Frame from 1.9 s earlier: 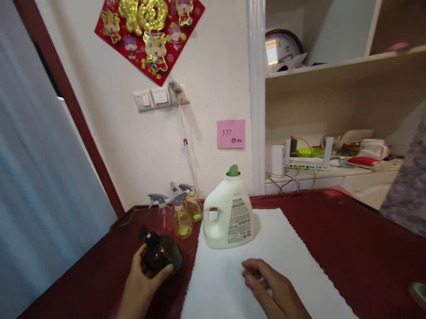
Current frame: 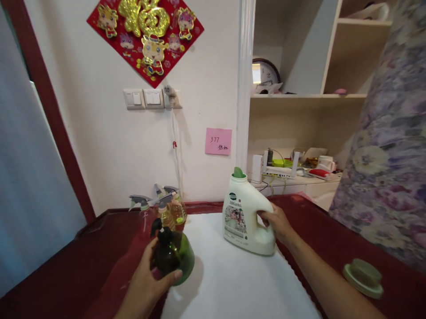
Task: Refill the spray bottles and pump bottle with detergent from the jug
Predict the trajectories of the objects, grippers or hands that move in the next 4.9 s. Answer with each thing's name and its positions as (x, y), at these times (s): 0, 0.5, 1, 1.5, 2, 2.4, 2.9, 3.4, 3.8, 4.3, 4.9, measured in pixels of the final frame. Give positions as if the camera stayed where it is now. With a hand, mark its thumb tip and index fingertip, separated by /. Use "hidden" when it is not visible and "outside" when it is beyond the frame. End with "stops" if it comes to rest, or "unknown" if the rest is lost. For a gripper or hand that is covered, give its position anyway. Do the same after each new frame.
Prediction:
pale green detergent jug: (248, 216) (245, 217) (245, 217) (245, 217) (245, 217) (245, 217) (245, 217) (245, 217) (242, 221) (252, 236) (254, 236)
dark green round pump bottle: (174, 256) (198, 258) (201, 266) (200, 267) (202, 264) (201, 261) (200, 260) (201, 261) stops
black pump head with tube: (160, 230) (194, 235) (204, 243) (202, 241) (232, 215) (312, 224) (300, 250) (295, 255) (290, 260) (280, 270) (280, 270)
left hand: (178, 264)/(162, 236) (204, 271)/(190, 240) (205, 278)/(197, 247) (206, 285)/(197, 248) (206, 280)/(196, 246) (205, 269)/(193, 242) (205, 266)/(192, 241) (205, 269)/(193, 242) (203, 277)/(195, 244) (205, 281)/(195, 245) (206, 281)/(196, 245)
right hand: (256, 205)/(257, 209) (265, 217)/(270, 210) (195, 251)/(204, 248) (194, 250)/(197, 241) (225, 226)/(230, 206) (304, 221)/(301, 212) (292, 251)/(298, 252) (271, 215)/(271, 207) (253, 204)/(257, 201) (251, 224)/(256, 210) (250, 246)/(248, 222)

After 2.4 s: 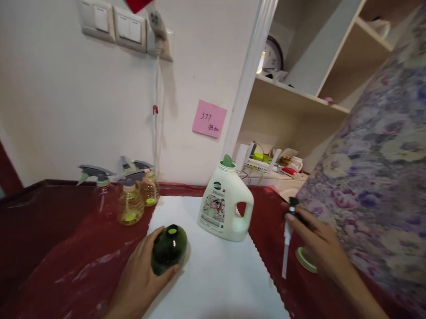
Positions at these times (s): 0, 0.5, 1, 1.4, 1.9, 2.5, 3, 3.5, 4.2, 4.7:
pale green detergent jug: (225, 203) (225, 203) (225, 203) (222, 209) (234, 227) (239, 228) (240, 229) (239, 228) stops
black pump head with tube: (290, 217) (265, 236) (263, 242) (261, 249) (255, 265) stops
left hand: (174, 258)/(162, 229) (174, 255)/(162, 227) (174, 258)/(162, 229) (171, 266)/(164, 231) (172, 271)/(165, 233) stops
right hand: (286, 214)/(280, 205) (258, 237)/(263, 237) (253, 205)/(252, 197) (238, 193)/(239, 191) (235, 214)/(240, 200) (233, 239)/(234, 213) (232, 241)/(235, 215) (229, 242)/(231, 215) (227, 238)/(231, 213) (227, 239)/(232, 213)

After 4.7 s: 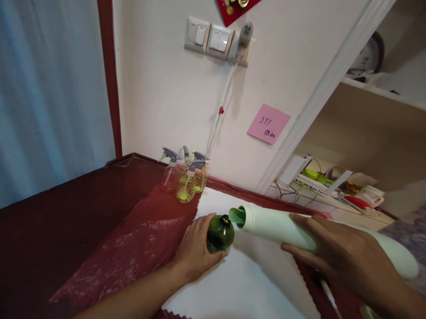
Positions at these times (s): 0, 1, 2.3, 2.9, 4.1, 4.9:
right hand: (290, 244)/(294, 220) (295, 244)/(297, 220) (299, 244)/(301, 221) (302, 245)/(305, 222) stops

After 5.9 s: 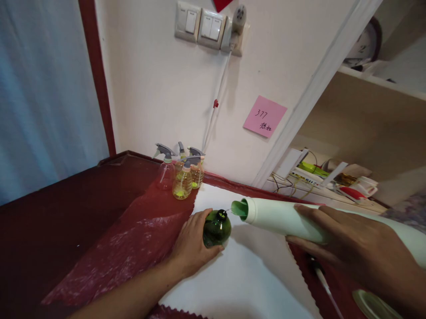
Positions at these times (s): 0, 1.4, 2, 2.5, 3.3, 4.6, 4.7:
pale green detergent jug: (308, 224) (296, 225) (268, 195) (260, 193) (266, 197) stops
dark green round pump bottle: (217, 229) (217, 229) (213, 228) (210, 224) (213, 223) (214, 227) (213, 227)
black pump head with tube: (315, 267) (315, 267) (315, 267) (315, 267) (318, 255) (237, 183) (231, 191)
left hand: (216, 245)/(213, 211) (217, 244)/(212, 210) (215, 237)/(210, 208) (216, 232)/(205, 205) (220, 231)/(206, 203) (216, 238)/(209, 207) (216, 238)/(209, 207)
right hand: (302, 235)/(303, 216) (286, 231)/(290, 209) (289, 186)/(293, 186) (281, 188)/(282, 186) (309, 252)/(315, 252) (234, 183)/(232, 181) (229, 192)/(229, 189)

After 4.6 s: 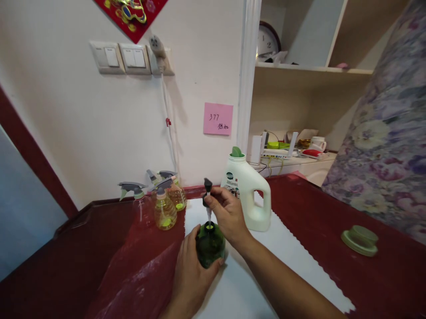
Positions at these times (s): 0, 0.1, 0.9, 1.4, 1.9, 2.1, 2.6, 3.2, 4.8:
dark green round pump bottle: (210, 245) (209, 245) (209, 247) (209, 245) (208, 245) (208, 244) (206, 245) (207, 245) (218, 233)
black pump head with tube: (208, 195) (208, 204) (214, 217) (214, 215) (211, 217) (211, 217) (209, 218) (207, 219) (226, 198)
left hand: (215, 256)/(199, 227) (215, 256)/(199, 227) (215, 255)/(200, 226) (215, 254)/(199, 226) (216, 253)/(199, 225) (216, 254)/(198, 226) (216, 252)/(200, 227) (215, 252)/(198, 224) (217, 253)/(192, 220)
right hand: (206, 196)/(205, 194) (206, 206)/(207, 203) (210, 226)/(213, 221) (210, 222)/(209, 218) (208, 227)/(208, 223) (210, 229)/(208, 219) (199, 233)/(206, 222) (201, 237)/(206, 215) (215, 247)/(213, 218)

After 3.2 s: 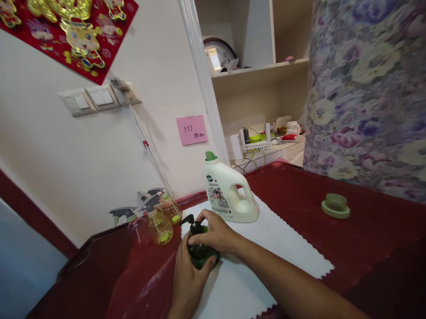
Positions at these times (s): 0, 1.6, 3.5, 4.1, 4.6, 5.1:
dark green round pump bottle: (202, 249) (200, 234) (267, 183) stops
black pump head with tube: (192, 224) (196, 202) (265, 165) stops
yellow spray bottle with grey trigger: (160, 224) (160, 224) (160, 224) (160, 224) (161, 223) (166, 215)
left hand: (209, 254)/(190, 232) (210, 254)/(185, 230) (201, 251)/(194, 238) (157, 232)/(146, 229) (168, 223)/(155, 216) (178, 217)/(164, 214)
right hand: (190, 242)/(194, 221) (196, 246)/(192, 222) (267, 183)/(268, 177) (218, 281)/(210, 270) (214, 292)/(207, 271) (217, 276)/(209, 254)

